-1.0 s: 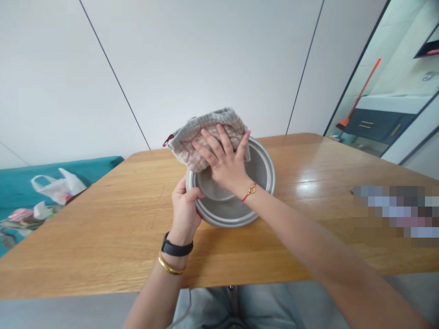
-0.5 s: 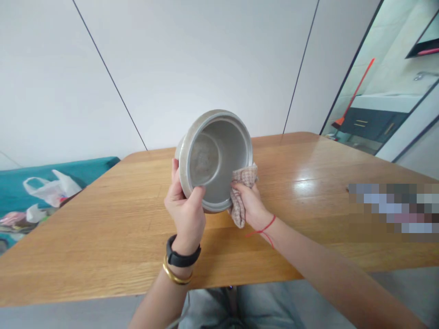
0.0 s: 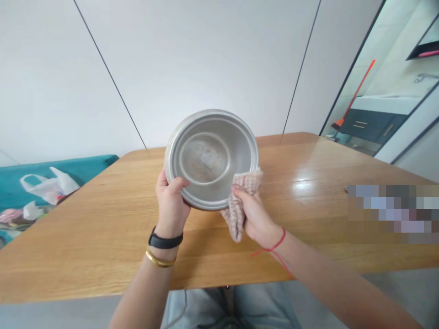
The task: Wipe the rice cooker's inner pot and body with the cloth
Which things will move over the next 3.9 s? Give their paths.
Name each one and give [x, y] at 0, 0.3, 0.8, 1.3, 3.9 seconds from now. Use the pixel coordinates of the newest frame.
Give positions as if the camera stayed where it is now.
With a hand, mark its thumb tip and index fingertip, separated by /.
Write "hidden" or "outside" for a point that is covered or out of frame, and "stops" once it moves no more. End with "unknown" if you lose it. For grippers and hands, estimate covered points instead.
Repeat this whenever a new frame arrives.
silver metal inner pot: [211, 159] [205, 159] [210, 176] [207, 168] [223, 165]
checked cloth with red loop: [240, 199] [246, 147] [205, 202] [266, 147] [197, 165]
left hand: [186, 179]/[178, 166] [185, 187]/[176, 176] [187, 195]/[181, 181] [191, 195]/[180, 180] [183, 176]/[186, 163]
right hand: [235, 179]/[243, 175] [237, 169]/[249, 148] [212, 200]/[204, 200] [246, 163]/[247, 154] [182, 193]/[181, 164]

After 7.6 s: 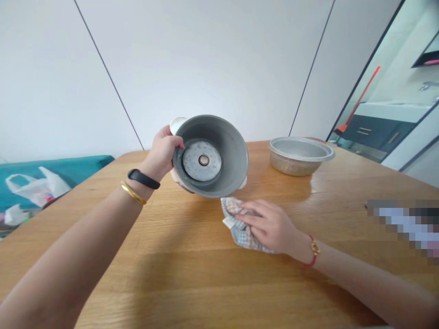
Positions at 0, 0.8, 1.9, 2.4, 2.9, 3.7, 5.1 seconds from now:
checked cloth with red loop: [246, 227] [207, 200] [218, 217] [213, 151] [213, 133] [242, 164] [271, 148]
white rice cooker body: [209, 156] [218, 165] [224, 164] [223, 170] [224, 172] [221, 166] [223, 170]
left hand: [183, 145]/[180, 134] [196, 161]/[196, 141] [201, 154]/[201, 135] [207, 151]/[191, 127] [203, 158]/[185, 132] [201, 159]/[187, 129] unknown
right hand: [250, 222]/[234, 219] [186, 164]/[177, 178] [195, 202]/[198, 200] [214, 125]/[193, 129] [193, 149]/[195, 128] [233, 172]/[229, 173] [272, 145]/[271, 148]

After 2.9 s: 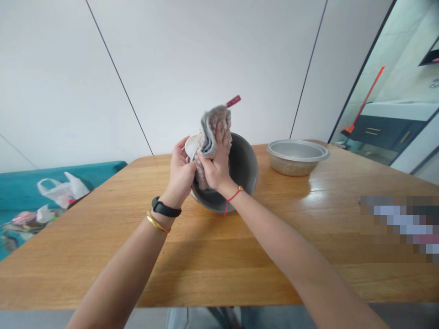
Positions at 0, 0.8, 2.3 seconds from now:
checked cloth with red loop: [213, 139] [242, 165] [265, 150]
right hand: [197, 152]/[198, 135] [233, 172]/[230, 173] [265, 147]/[266, 150]

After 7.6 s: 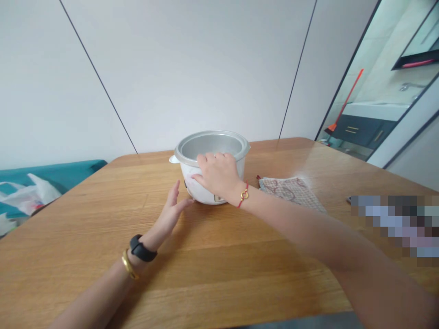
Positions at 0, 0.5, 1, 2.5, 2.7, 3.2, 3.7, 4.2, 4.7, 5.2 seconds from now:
silver metal inner pot: [212, 146] [259, 130] [294, 122] stops
white rice cooker body: [211, 172] [256, 152] [289, 141] stops
left hand: [193, 198]/[178, 180] [168, 200]/[166, 186] [177, 209]/[169, 189] [154, 192]/[158, 191] stops
right hand: [192, 176]/[200, 164] [248, 149]/[257, 144] [282, 138]/[293, 135] [258, 184]/[262, 178] [261, 183]/[261, 178] [262, 184]/[260, 182] [261, 184]/[260, 187] stops

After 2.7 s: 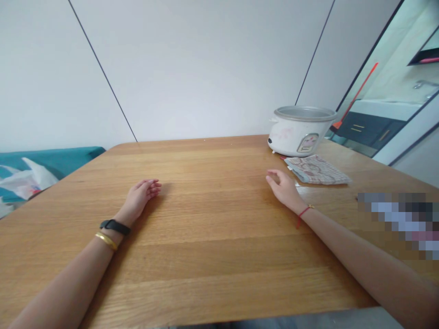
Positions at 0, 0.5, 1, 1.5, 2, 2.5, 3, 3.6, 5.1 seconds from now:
right hand: [266, 176]/[266, 171] [267, 177]/[265, 175] [266, 177]/[265, 180] stops

